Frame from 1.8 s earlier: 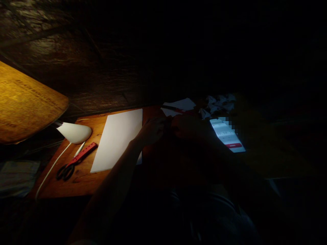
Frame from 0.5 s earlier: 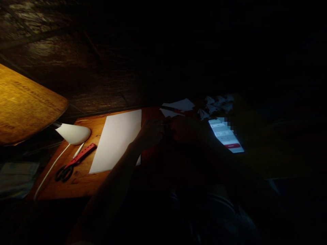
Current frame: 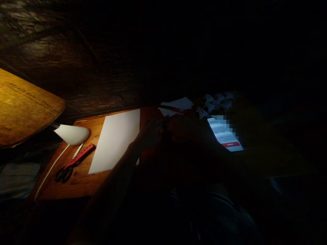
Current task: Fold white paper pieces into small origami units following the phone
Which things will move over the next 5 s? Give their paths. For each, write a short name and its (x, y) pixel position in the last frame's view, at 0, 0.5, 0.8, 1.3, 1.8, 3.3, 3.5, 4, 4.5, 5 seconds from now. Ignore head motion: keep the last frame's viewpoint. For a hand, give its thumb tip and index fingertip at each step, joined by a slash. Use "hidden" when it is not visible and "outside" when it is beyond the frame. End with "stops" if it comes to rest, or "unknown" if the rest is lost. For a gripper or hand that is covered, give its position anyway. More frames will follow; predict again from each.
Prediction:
left hand: (159, 134)/(165, 129) (161, 131)/(163, 123) (162, 129)/(162, 124) (164, 124)/(164, 118) (166, 126)/(166, 121) stops
right hand: (172, 134)/(171, 132) (167, 125)/(164, 121) (170, 125)/(164, 125) (169, 120)/(166, 119) (166, 121)/(166, 123) (166, 126)/(167, 123) (165, 126)/(166, 124) (164, 126)/(166, 124) (166, 125)/(168, 124) (167, 125)/(167, 121)

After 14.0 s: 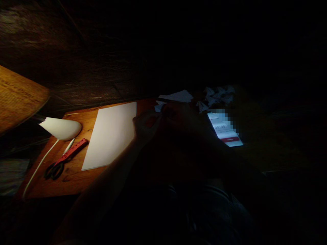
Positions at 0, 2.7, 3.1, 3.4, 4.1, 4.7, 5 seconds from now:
right hand: (166, 117)/(161, 116) (162, 113)/(162, 100) (161, 112)/(161, 108) (159, 114)/(161, 112) (161, 114)/(164, 111) (160, 112)/(162, 113) (160, 111)/(162, 112)

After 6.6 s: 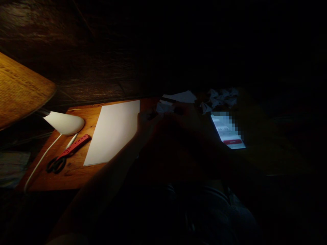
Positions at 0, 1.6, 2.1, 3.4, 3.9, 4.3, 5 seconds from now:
small folded white paper piece: (165, 107) (163, 109) (161, 111) (164, 113) (163, 115) (162, 115) (161, 113)
left hand: (165, 113)/(160, 116) (165, 114)/(163, 114) (165, 118)/(162, 118) stops

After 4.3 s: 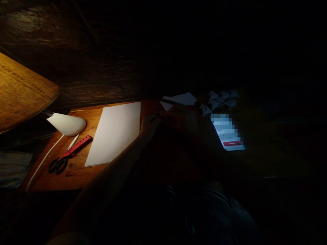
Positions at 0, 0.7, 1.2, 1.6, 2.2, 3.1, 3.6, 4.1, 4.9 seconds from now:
small folded white paper piece: (162, 116) (161, 114) (160, 113) (160, 113) (166, 110) (166, 119) (167, 124) (166, 124) (165, 126)
left hand: (162, 117)/(162, 123) (162, 118)/(162, 122) (159, 117)/(160, 118) (160, 112)/(160, 117) (161, 114)/(158, 116) (168, 123)/(165, 121) (165, 125)/(164, 122) (164, 126)/(166, 126) (163, 125)/(168, 124)
right hand: (164, 116)/(164, 118) (163, 117)/(162, 118) (162, 120)/(160, 118) (163, 119)/(159, 118) (169, 111)/(166, 105) (172, 116)/(172, 117) (171, 124)/(170, 124) (173, 125)/(168, 124) (173, 125)/(171, 123)

